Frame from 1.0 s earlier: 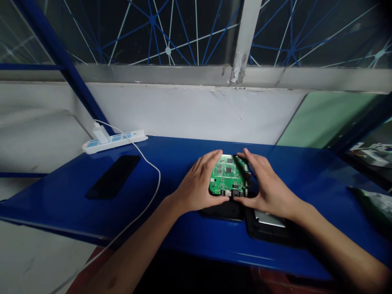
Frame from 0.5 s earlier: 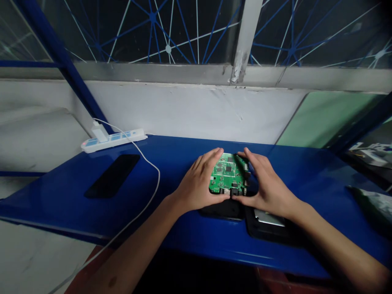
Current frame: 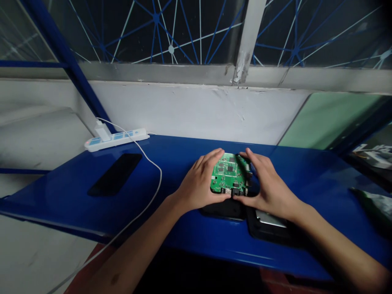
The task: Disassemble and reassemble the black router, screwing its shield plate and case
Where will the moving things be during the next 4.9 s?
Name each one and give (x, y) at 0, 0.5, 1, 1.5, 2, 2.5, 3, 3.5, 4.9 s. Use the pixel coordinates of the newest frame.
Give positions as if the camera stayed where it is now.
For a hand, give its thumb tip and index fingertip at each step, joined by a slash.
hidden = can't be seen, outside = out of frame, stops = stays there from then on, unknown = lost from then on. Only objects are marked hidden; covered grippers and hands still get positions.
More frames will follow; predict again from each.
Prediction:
green circuit board: (230, 174) (228, 175) (229, 177) (227, 190) (226, 194) (225, 196) (226, 199) (226, 198) (203, 196)
left hand: (227, 193)/(227, 152) (225, 195)/(224, 154) (224, 200)/(224, 155) (213, 227)/(210, 165) (211, 222)/(213, 168) (213, 229)/(216, 176) (214, 227)/(216, 185) (215, 227)/(215, 190) (203, 221)/(205, 187)
right hand: (237, 195)/(247, 149) (249, 187)/(242, 154) (247, 189)/(243, 152) (246, 200)/(238, 158) (245, 205)/(234, 161) (245, 207)/(232, 165) (242, 203)/(229, 169) (241, 198)/(230, 168) (281, 245)/(261, 190)

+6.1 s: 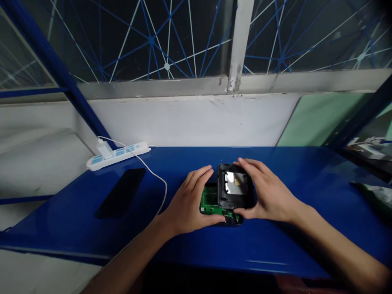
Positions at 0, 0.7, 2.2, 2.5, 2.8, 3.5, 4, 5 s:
black router cover with shield plate and label: (236, 186) (233, 186) (230, 183) (230, 178) (231, 183) (224, 185) (223, 188) (221, 197)
left hand: (223, 221)/(215, 171) (230, 213)/(226, 160) (229, 200)/(244, 167) (235, 202)/(230, 155) (240, 216)/(226, 154) (218, 206)/(217, 164) (219, 208)/(219, 170) (220, 223)/(214, 173)
right hand: (235, 213)/(238, 160) (234, 216)/(236, 162) (233, 204)/(241, 159) (237, 222)/(247, 154) (234, 216)/(242, 156) (236, 208)/(240, 158) (235, 210)/(239, 160) (236, 227)/(229, 167)

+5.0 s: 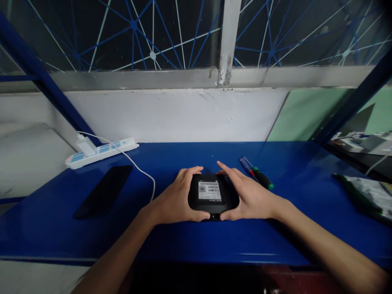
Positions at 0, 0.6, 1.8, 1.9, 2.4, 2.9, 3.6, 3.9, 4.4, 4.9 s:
screwdriver with clear and red handle: (250, 170) (250, 170) (250, 170) (250, 170) hidden hidden (244, 153) (240, 158) (230, 160) (236, 152)
left hand: (208, 219)/(203, 168) (206, 227)/(204, 174) (211, 223)/(206, 179) (211, 224)/(205, 179) (208, 219)/(206, 183) (210, 223)/(207, 185) (210, 228)/(209, 187) stops
right hand: (223, 222)/(218, 162) (221, 227)/(215, 166) (222, 226)/(212, 171) (222, 226)/(212, 172) (224, 181)/(223, 164) (241, 165)/(246, 164) (244, 153)/(245, 144) (239, 159)/(238, 154) (232, 163)/(230, 157) (244, 151)/(245, 143)

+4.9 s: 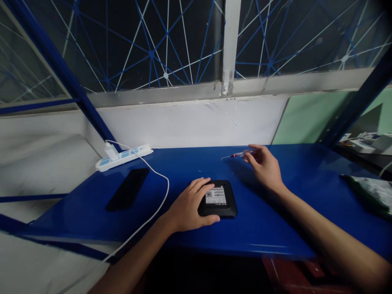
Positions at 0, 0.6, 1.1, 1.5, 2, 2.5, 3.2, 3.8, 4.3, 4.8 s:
screwdriver with clear and red handle: (239, 154) (238, 166) (237, 170) (238, 170) (231, 162) (214, 169) (222, 161) (235, 172) stops
left hand: (217, 220)/(215, 186) (218, 220)/(212, 183) (217, 220)/(212, 183) (217, 220)/(212, 183) (219, 221)/(213, 184) (220, 223)/(213, 184) (220, 222)/(212, 184) (216, 211)/(207, 180) stops
right hand: (246, 154)/(248, 146) (248, 153)/(246, 151) (247, 157)/(243, 155) (248, 157)/(245, 154) (242, 157)/(243, 155) (225, 170)/(227, 165) (234, 159)/(236, 156) (240, 159)/(238, 156) stops

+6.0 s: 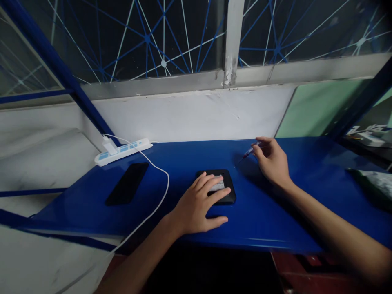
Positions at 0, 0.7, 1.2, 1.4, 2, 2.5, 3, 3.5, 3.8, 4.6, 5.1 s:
black router cover with shield plate and label: (216, 185) (215, 186) (222, 191) (223, 191) (223, 191) (223, 191) (222, 191) (222, 191) (222, 191) (225, 194) (226, 193)
screwdriver with clear and red handle: (249, 153) (248, 152) (230, 167) (229, 169) (225, 173) (225, 174) (240, 161) (240, 159) (240, 158) (243, 161) (243, 161)
left hand: (225, 219)/(229, 191) (210, 199)/(200, 169) (214, 214)/(206, 174) (214, 214)/(207, 174) (214, 214)/(208, 175) (214, 214)/(209, 175) (215, 214)/(210, 175) (215, 215)/(210, 176) (215, 216)/(211, 179) stops
right hand: (254, 146)/(255, 139) (258, 142)/(260, 137) (241, 154)/(239, 150) (239, 156)/(235, 152) (236, 160)/(233, 155) (233, 163)/(231, 157) (248, 150)/(250, 143) (248, 151)/(247, 141) (248, 152)/(247, 139) stops

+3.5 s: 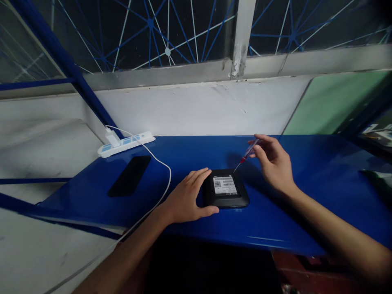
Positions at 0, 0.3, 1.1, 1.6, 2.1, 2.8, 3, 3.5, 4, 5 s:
screwdriver with clear and red handle: (246, 155) (245, 154) (248, 157) (249, 158) (248, 157) (249, 159) (249, 159) (248, 158) (248, 159) (246, 167)
right hand: (255, 147)/(255, 136) (255, 147)/(254, 134) (255, 147)/(254, 132) (257, 146)/(254, 133) (252, 148)/(255, 134) (254, 149)/(255, 135) (254, 148)/(253, 138) (256, 147)/(255, 133) (256, 148)/(256, 132) (247, 155)/(248, 143)

